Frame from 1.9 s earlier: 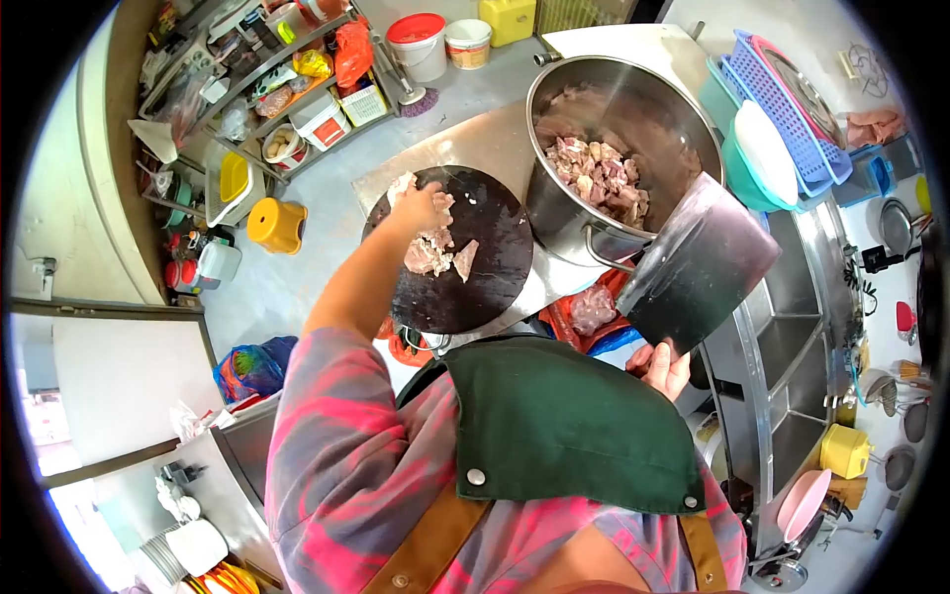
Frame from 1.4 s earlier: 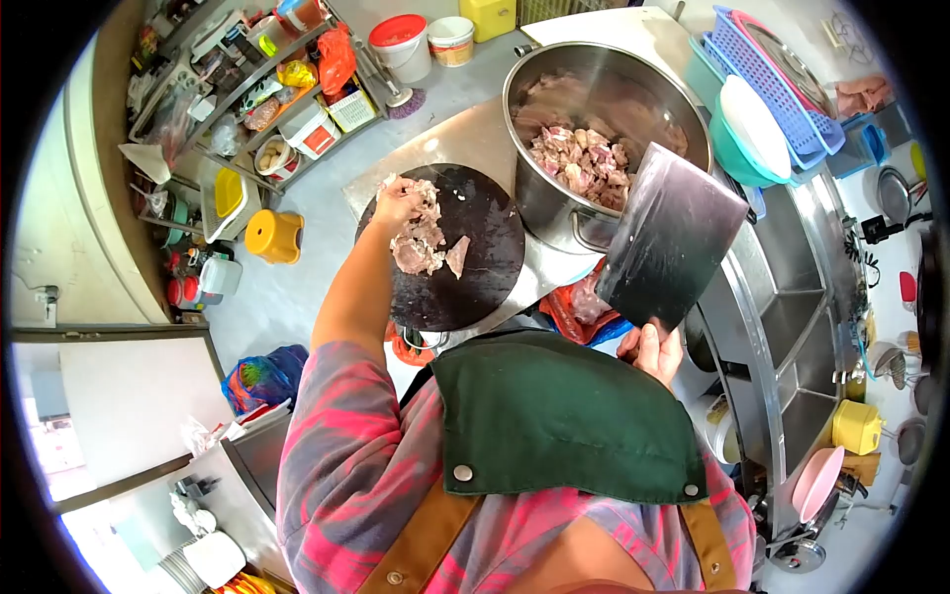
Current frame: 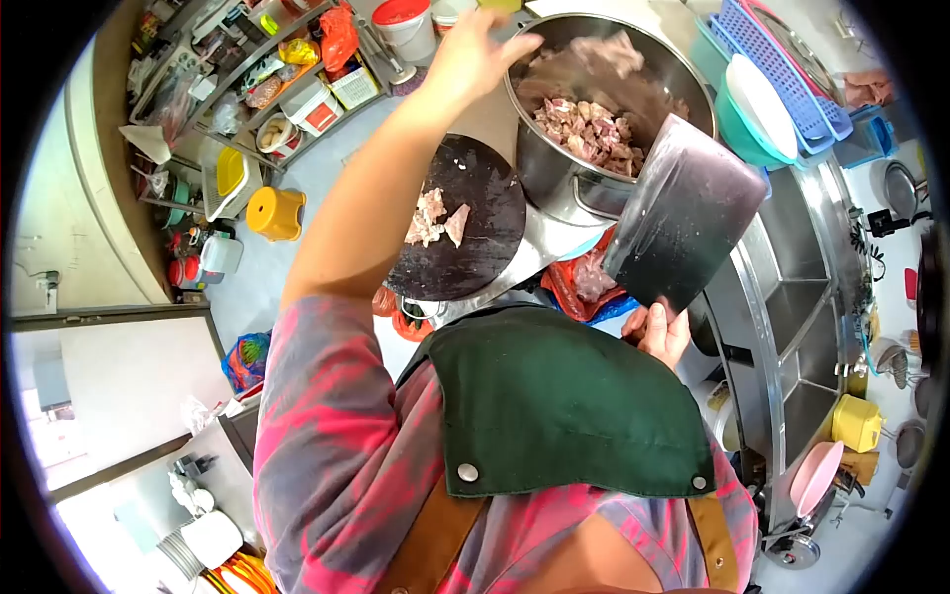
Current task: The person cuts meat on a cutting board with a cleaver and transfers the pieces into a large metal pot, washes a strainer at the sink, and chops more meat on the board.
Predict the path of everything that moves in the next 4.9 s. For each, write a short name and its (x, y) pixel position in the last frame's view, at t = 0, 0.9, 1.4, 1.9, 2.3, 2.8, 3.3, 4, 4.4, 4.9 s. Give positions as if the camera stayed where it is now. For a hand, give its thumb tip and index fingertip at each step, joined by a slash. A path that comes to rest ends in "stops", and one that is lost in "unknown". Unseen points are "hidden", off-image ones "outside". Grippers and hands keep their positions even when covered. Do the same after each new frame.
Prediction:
steel cleaver with wooden handle: (684, 217) (686, 209) (668, 206) (563, 204) (503, 247) (482, 219) (522, 193) (462, 179) (511, 184) (503, 215)
triangular meat slice: (457, 224) (556, 29) hidden hidden hidden hidden hidden hidden hidden hidden
pink meat chunk: (432, 200) (432, 200) (441, 180) (468, 208) (469, 214) (475, 197) (477, 204) (468, 212) (468, 209) (460, 201)
left hand: (532, 44)/(508, 28) (505, 18)/(506, 14) (448, 189)/(440, 178) (469, 231)/(464, 219) (469, 260)/(476, 250) (469, 257)/(463, 236) (472, 224)/(465, 217) (468, 226)/(462, 217) (474, 246)/(455, 193) (479, 222)/(455, 187)
right hand: (656, 303)/(653, 291) (658, 296)/(656, 279) (645, 295)/(641, 289) (596, 288)/(603, 280) (558, 281)/(568, 278) (532, 260)/(541, 257) (560, 238)/(570, 240) (502, 219)/(506, 218) (547, 219)/(553, 219) (535, 253)/(537, 259)

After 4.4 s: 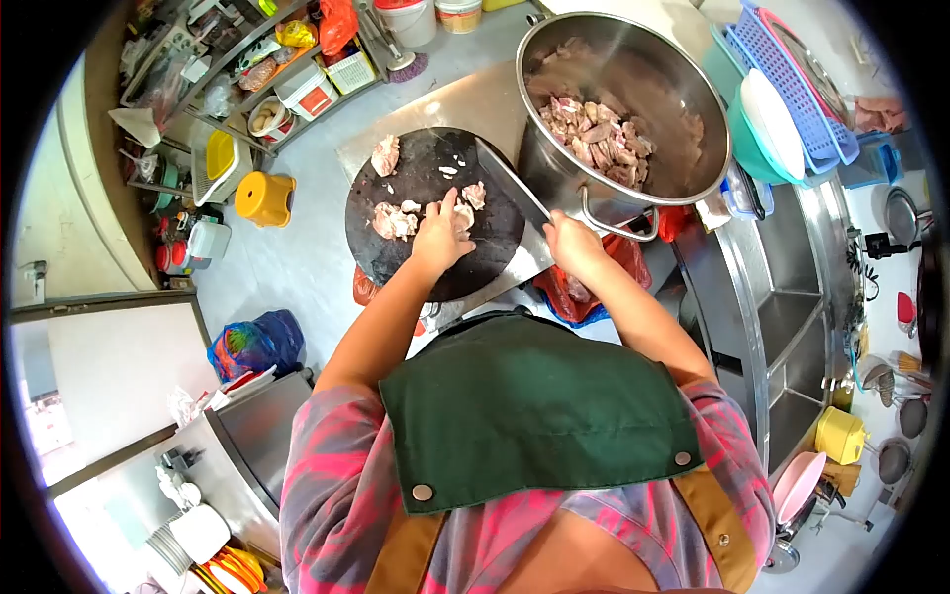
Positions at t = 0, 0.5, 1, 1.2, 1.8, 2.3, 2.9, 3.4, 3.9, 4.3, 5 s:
steel cleaver with wooden handle: (514, 187) (503, 219) (703, 129) (737, 142) (497, 188) (433, 228) (402, 230) (375, 240) (375, 237) (413, 232) (382, 226)
ragged pink meat chunk: (393, 221) (393, 221) (393, 221) (393, 221) (371, 255) (367, 243) (338, 265) (348, 250) (331, 274) (343, 279) (360, 250)
pink meat chunk: (466, 209) (459, 202) (625, 86) hidden hidden hidden hidden hidden hidden hidden hidden
left hand: (471, 248)/(453, 192) (478, 225)/(454, 186) (517, 65)/(492, 12) (389, 215)/(398, 187) (383, 229)/(391, 229) (391, 217)/(378, 212) (389, 234)/(382, 230) (403, 237)/(389, 230) (401, 233)/(400, 236) (413, 239)/(409, 243) (413, 245)/(407, 250)
right hand: (549, 225)/(555, 226) (535, 260)/(536, 266) (692, 225)/(698, 200) (710, 232)/(718, 208) (549, 277)/(546, 249) (485, 278)/(481, 257) (445, 248)/(460, 249) (439, 266)/(441, 261) (431, 257)/(438, 255) (471, 255)/(480, 248) (445, 253)/(445, 249)

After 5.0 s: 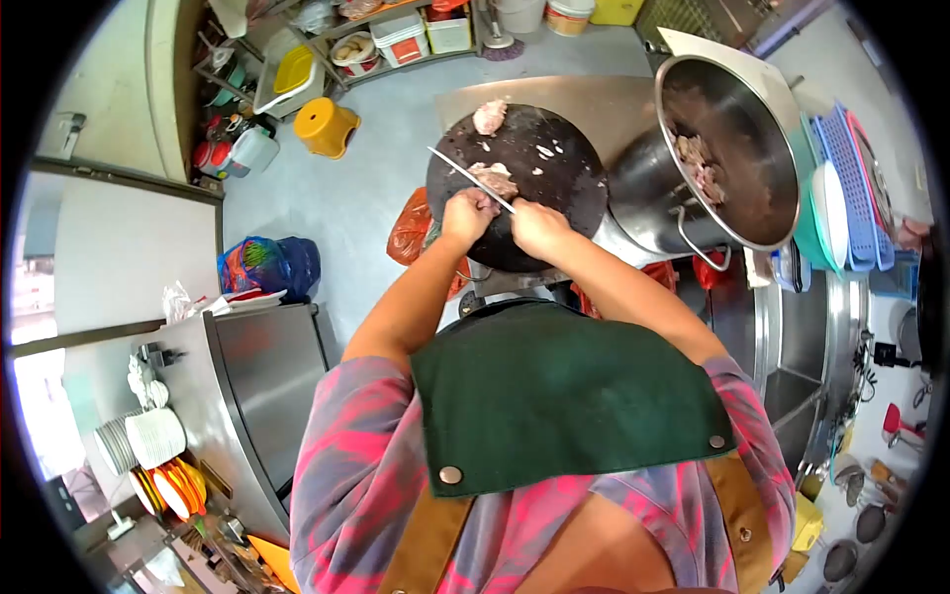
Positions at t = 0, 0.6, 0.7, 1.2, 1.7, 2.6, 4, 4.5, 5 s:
steel cleaver with wooden handle: (472, 178) (577, 212) (575, 207) (558, 219) (579, 223) (556, 199) (569, 160) (618, 196) (607, 204)
ragged pink meat chunk: (494, 181) (506, 189) (516, 189) (528, 196) (537, 201) (533, 202) (575, 221) (578, 196) (536, 160)
left hand: (490, 208)/(483, 211) (493, 201)/(498, 177) (498, 200)/(504, 182) (507, 202)/(494, 192) (527, 221)/(518, 201) (522, 221)/(514, 210) (510, 223)/(503, 192) (574, 203)/(563, 188) (527, 160)/(517, 153)
right hand: (526, 224)/(526, 221) (611, 268)/(619, 269) (609, 261)/(617, 263) (602, 270)/(606, 269) (612, 281)/(618, 282) (589, 252)/(596, 253) (598, 228)/(608, 227) (638, 265)/(644, 271) (627, 267)/(635, 271)

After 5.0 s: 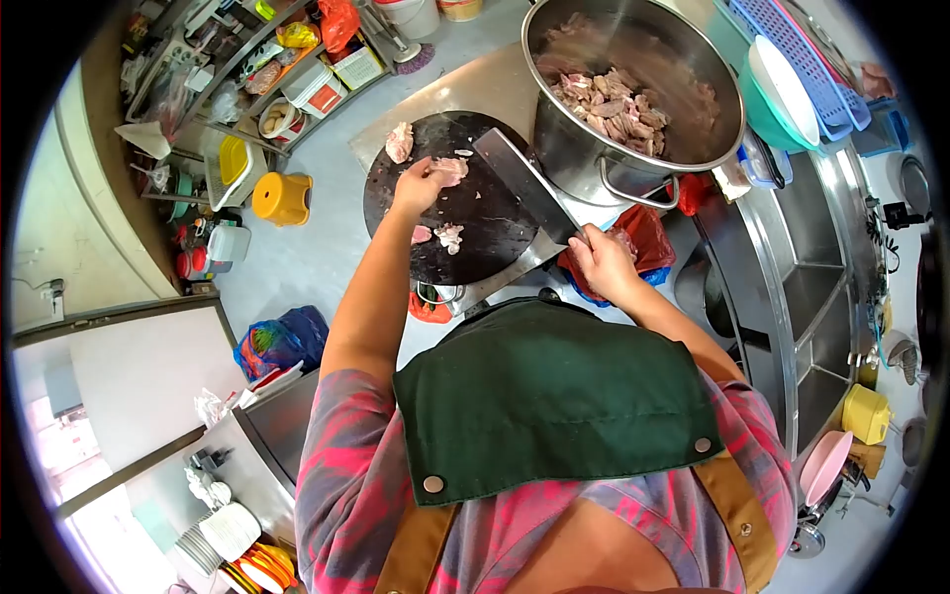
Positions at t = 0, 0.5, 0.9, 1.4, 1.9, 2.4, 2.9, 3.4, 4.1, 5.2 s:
steel cleaver with wooden handle: (527, 186) (517, 191) (491, 178) (476, 161) (432, 162) (433, 158) (491, 181) (553, 207) (587, 232) (676, 300)
ragged pink meat chunk: (448, 171) (461, 177) (462, 174) (460, 172) (464, 167) (470, 160) (454, 174) (461, 178) stops
left hand: (444, 172)/(435, 167) (449, 189)/(450, 179) (450, 178)/(455, 174) (452, 173)/(455, 169) (450, 182)/(450, 176) (461, 185)/(459, 178) (452, 192)/(458, 183) (463, 163)/(459, 163) (493, 179)/(495, 179) (622, 286)/(634, 269)
right hand: (572, 241)/(584, 241) (560, 238)/(572, 238) (544, 215)/(557, 214) (526, 197)/(536, 199) (489, 194)/(492, 191) (487, 189)/(490, 188) (538, 226)/(545, 223) (587, 266)/(597, 264) (617, 289)/(626, 289) (690, 354)/(695, 358)

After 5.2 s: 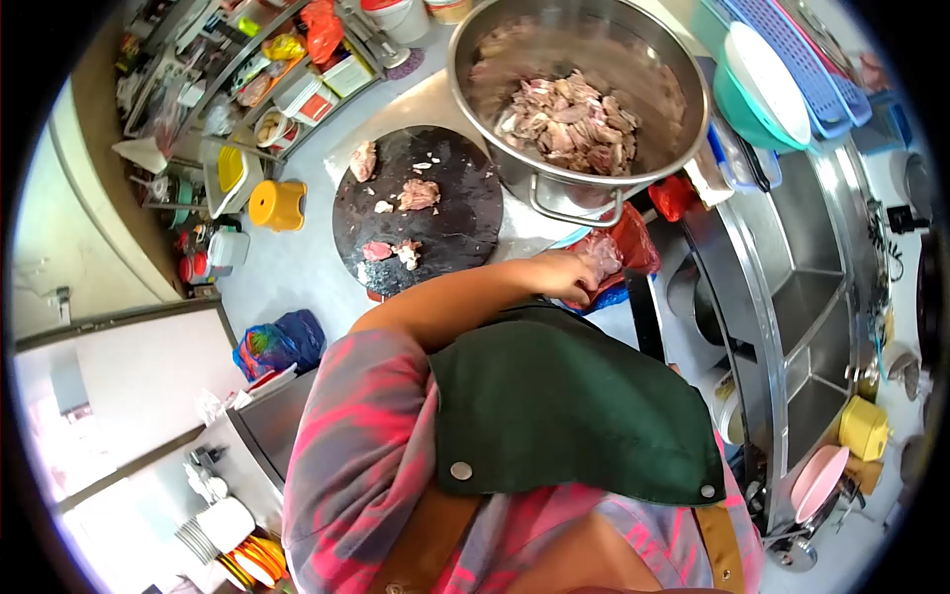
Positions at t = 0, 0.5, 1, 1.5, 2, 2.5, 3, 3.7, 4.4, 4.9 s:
steel cleaver with wooden handle: (644, 315) (417, 202) (393, 195) (439, 194) (431, 206) (440, 188) (488, 206) (473, 202) (474, 183) (437, 156)
ragged pink meat chunk: (419, 195) (417, 195) (426, 182) (429, 204) (429, 214) (404, 223) (415, 209) (419, 219) stops
bunch of white fat scraps: hidden hidden hidden hidden (412, 180) (412, 180) (412, 180) (410, 194) (406, 200) (414, 194)
left hand: (578, 303)/(594, 285) (412, 208)/(400, 200) (415, 208)/(412, 200) (409, 212)/(406, 207) (417, 223)/(413, 219) (389, 233)/(381, 222) (424, 212)/(403, 179) (434, 242)/(402, 186) (393, 213)/(382, 202) (410, 198)/(409, 183)
right hand: (657, 372)/(664, 376) (476, 236)/(484, 230) (447, 216)/(450, 212) (479, 236)/(493, 234) (476, 242)/(489, 241) (486, 233)/(498, 231) (521, 256)/(533, 254) (494, 245)/(495, 252) (502, 230)/(512, 232) (457, 186)/(458, 192)

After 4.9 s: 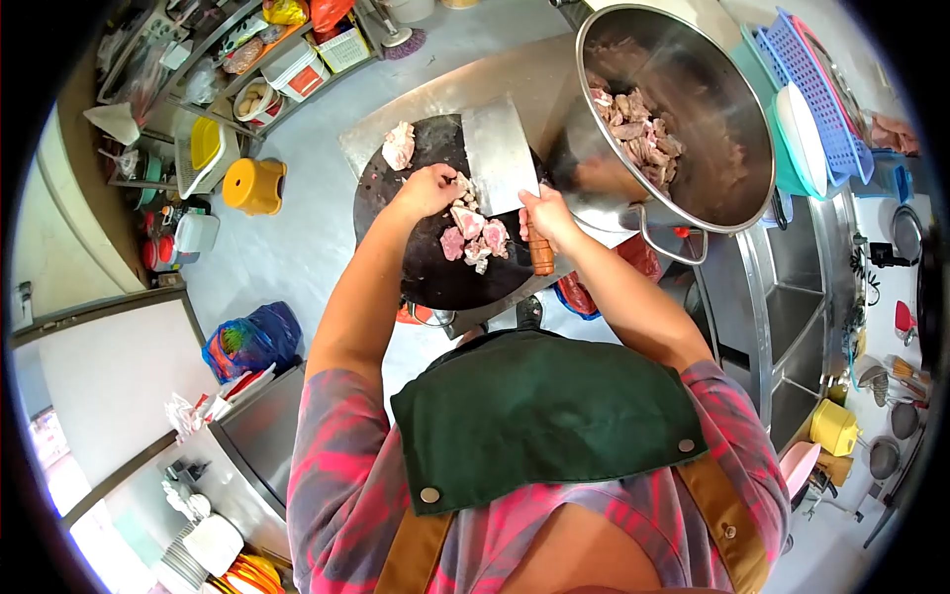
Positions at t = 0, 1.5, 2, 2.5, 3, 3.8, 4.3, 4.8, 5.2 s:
steel cleaver with wooden handle: (499, 154) (839, 315) (779, 291) (744, 245) (501, 281) (392, 196) (391, 203) (403, 190) (362, 191)
pale fatty meat chunk: (399, 146) hidden hidden (395, 138) (391, 170) (425, 224) (425, 231) (423, 227) (417, 228)
bunch of white fat scraps: (465, 193) (834, 329) (688, 276) hidden hidden hidden hidden hidden hidden
small pile of pink meat pieces: (475, 239) (475, 239) (475, 239) (475, 239) (473, 233) (475, 202) (475, 202) hidden hidden
left hand: (457, 196)/(452, 178) (811, 333)/(834, 294) (689, 281)/(693, 261) (432, 162)/(415, 131) (389, 175)/(385, 164) (425, 247)/(420, 244) (430, 254)/(421, 252) (418, 244)/(409, 235) (397, 253)/(395, 249)
right hand: (519, 191)/(519, 198) (812, 382)/(808, 364) (747, 344)/(747, 343) (711, 345)/(712, 336) (559, 319)/(565, 313) (450, 237)/(455, 217) (447, 239)/(457, 227) (461, 228)/(465, 214) (430, 226)/(444, 216)

